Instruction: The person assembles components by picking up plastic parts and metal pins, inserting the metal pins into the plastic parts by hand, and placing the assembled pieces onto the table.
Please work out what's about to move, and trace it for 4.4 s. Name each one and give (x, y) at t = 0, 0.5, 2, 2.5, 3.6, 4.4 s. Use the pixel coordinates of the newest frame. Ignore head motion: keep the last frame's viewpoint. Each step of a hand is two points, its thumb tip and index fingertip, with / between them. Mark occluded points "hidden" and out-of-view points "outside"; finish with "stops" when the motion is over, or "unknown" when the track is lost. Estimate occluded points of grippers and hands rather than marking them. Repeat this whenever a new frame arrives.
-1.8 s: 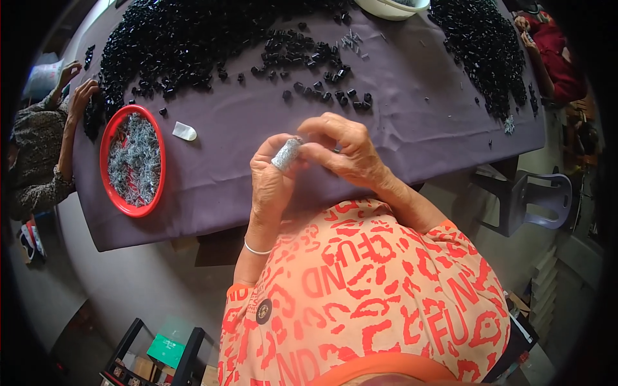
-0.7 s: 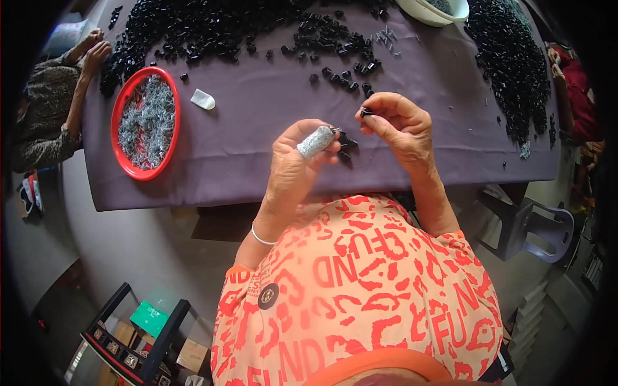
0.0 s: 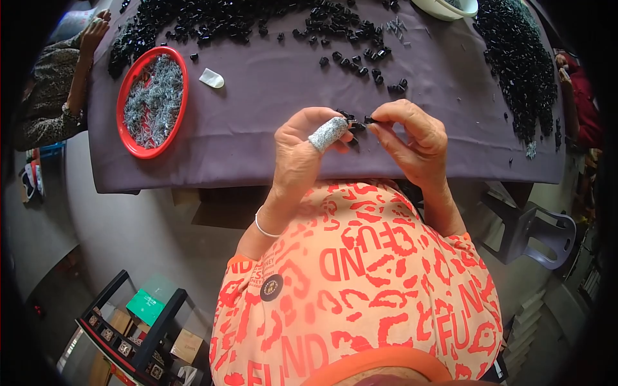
black plastic part with metal pin: (349, 121) (352, 126) (336, 95) hidden hidden hidden
small black plastic part: (370, 121) (360, 128) (342, 93) hidden hidden hidden
left hand: (338, 124)/(339, 115) (342, 130)/(343, 121) (332, 100)/(332, 92) (316, 95)/(321, 88) (307, 98)/(303, 90) (318, 97)/(315, 93)
right hand: (375, 127)/(377, 113) (369, 133)/(367, 122) (348, 98)/(343, 88) (336, 96)/(324, 76) (271, 109)/(263, 82) (284, 101)/(276, 80)

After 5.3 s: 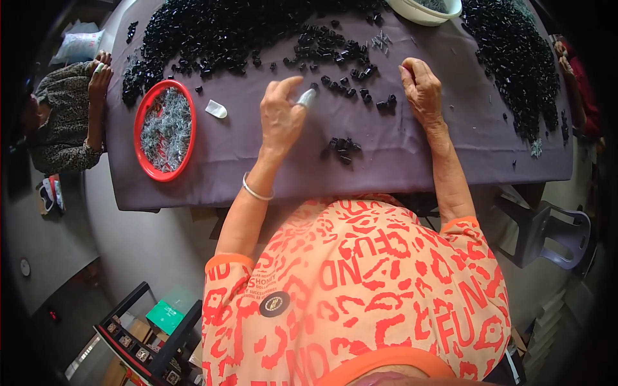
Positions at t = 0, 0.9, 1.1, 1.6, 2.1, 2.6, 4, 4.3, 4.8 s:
small black plastic part: hidden hidden hidden (311, 113) (332, 124) (326, 130) (316, 120) (327, 124) (335, 130)
thin metal pin: hidden (404, 72) (404, 71) (400, 75) (334, 124) (328, 131) (321, 120) (333, 125) (342, 131)
small black plastic part: hidden hidden hidden hidden hidden hidden (346, 107) (355, 118) (367, 119)
left hand: (306, 95)/(301, 82) (346, 82)/(343, 76) (336, 67)/(338, 61) (296, 116)/(303, 107) (318, 128)/(325, 119) (317, 133)/(322, 126) (300, 126)/(307, 117) (311, 130)/(318, 119) (318, 136)/(327, 125)
right hand: (402, 67)/(404, 65) (405, 72)/(407, 68) (405, 71)/(407, 67) (401, 76)/(402, 71) (341, 128)/(340, 121) (336, 135)/(333, 127) (352, 109)/(346, 98) (364, 119)/(355, 107) (376, 121)/(362, 110)

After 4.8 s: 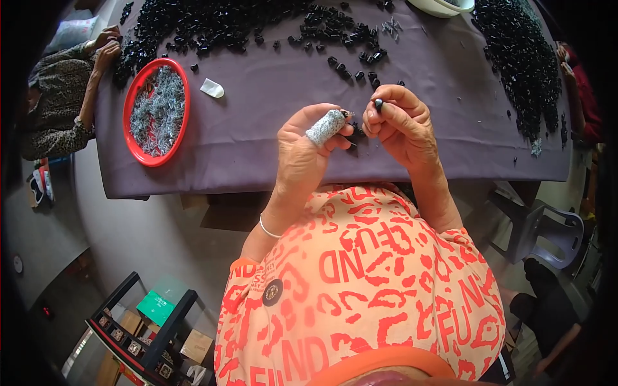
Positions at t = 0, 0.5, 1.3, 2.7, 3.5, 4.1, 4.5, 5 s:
small black plastic part: (379, 103) (376, 101) (366, 106) (345, 112) hidden hidden hidden hidden
left hand: (327, 118)/(335, 107) (329, 116)/(337, 106) (331, 114)/(335, 104) (329, 118)/(331, 108) (322, 104)/(328, 100) (322, 103)/(327, 103) (316, 106)/(325, 103) (308, 96)/(313, 94)
right hand: (388, 105)/(373, 93) (378, 102)/(373, 91) (371, 113)/(369, 99) (350, 119)/(348, 108) (328, 103)/(325, 90) (330, 109)/(311, 87) (309, 102)/(306, 81) (361, 97)/(357, 89)

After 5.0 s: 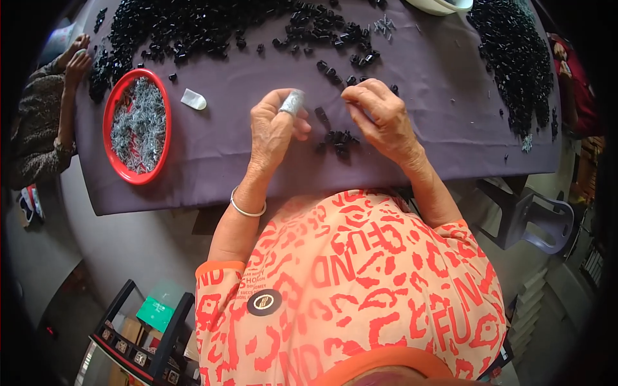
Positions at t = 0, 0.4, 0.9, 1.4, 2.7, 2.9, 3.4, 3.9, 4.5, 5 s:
small black plastic part: (323, 118) (322, 147) (322, 147) hidden hidden hidden hidden hidden hidden hidden
left hand: (297, 102)/(302, 99) (301, 97)/(305, 94) (307, 100)/(313, 98) (319, 105)/(320, 102) (304, 121)/(305, 99) (307, 126)/(306, 103) (334, 126)/(336, 99) (325, 116)/(326, 101) (335, 128)/(336, 117) (317, 86)/(315, 71)
right hand: (354, 103)/(349, 96) (328, 114)/(328, 106) (331, 107)/(327, 95) (336, 110)/(332, 99) (280, 135)/(269, 111) (287, 135)/(269, 110) (298, 130)/(284, 102) (301, 122)/(285, 99) (357, 88)/(353, 79) (367, 72)/(364, 62)

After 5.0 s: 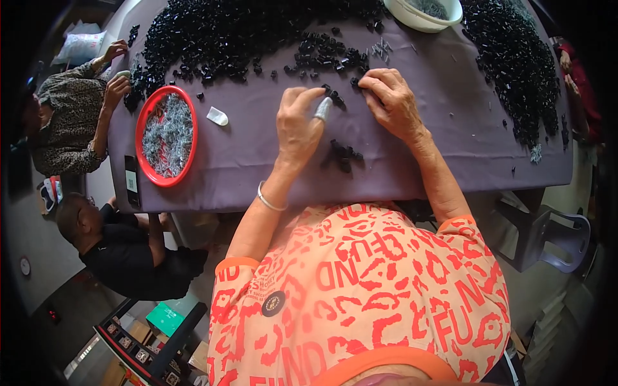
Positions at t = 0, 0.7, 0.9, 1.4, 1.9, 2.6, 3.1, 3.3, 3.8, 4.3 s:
handful of black plastic parts: hidden (345, 75) (358, 86) (355, 88) (373, 91) stops
thin metal pin: hidden hidden hidden hidden hidden (387, 61) (411, 71) (424, 91) (420, 96) (419, 95)
left hand: (323, 107)/(320, 93) (328, 116)/(326, 101) (325, 116)/(323, 104) (316, 110)/(314, 100) (320, 102)/(320, 93) (312, 118)/(313, 109) (313, 122)/(313, 112) (313, 101)/(312, 90) (398, 105)/(407, 98) (357, 95)/(358, 92)
right hand: (368, 93)/(364, 83) (349, 79)/(345, 67) (365, 92)/(360, 79) (354, 90)/(354, 81) (405, 99)/(405, 91) (392, 63)/(396, 62) (413, 72)/(414, 71) (425, 90)/(424, 88) (423, 97)/(425, 95) (423, 95)/(424, 94)

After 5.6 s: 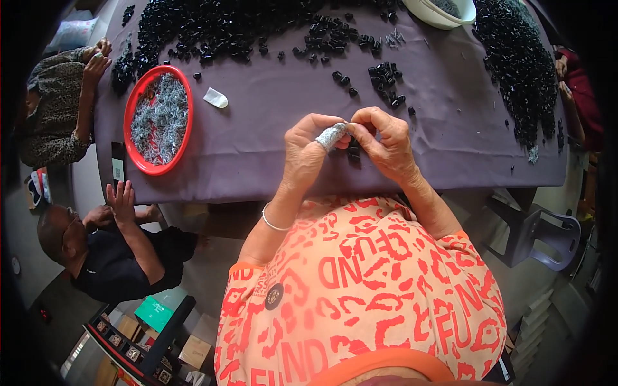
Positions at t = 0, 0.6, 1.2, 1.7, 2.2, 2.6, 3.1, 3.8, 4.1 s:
thin metal pin: (348, 124) (335, 111) (350, 115) (356, 120) hidden hidden hidden hidden hidden
small black plastic part: (345, 124) (330, 112) (344, 116) (350, 120) (350, 123) (349, 120) hidden hidden hidden
small black plastic part: hidden (352, 88) (370, 111) (368, 118) (358, 123) (355, 120) (346, 112) hidden hidden
left hand: (339, 128)/(341, 123) (322, 115)/(324, 111) (338, 121)/(338, 112) (343, 125)/(342, 117) (342, 129)/(343, 118) (343, 127)/(344, 116) (336, 120)/(336, 110) (342, 111)/(339, 113) (331, 116)/(335, 112)
right hand: (352, 127)/(356, 122) (355, 92)/(356, 80) (375, 114)/(373, 102) (371, 128)/(371, 116) (364, 131)/(363, 118) (359, 130)/(359, 118) (350, 114)/(344, 99) (351, 115)/(346, 95) (315, 121)/(308, 94)

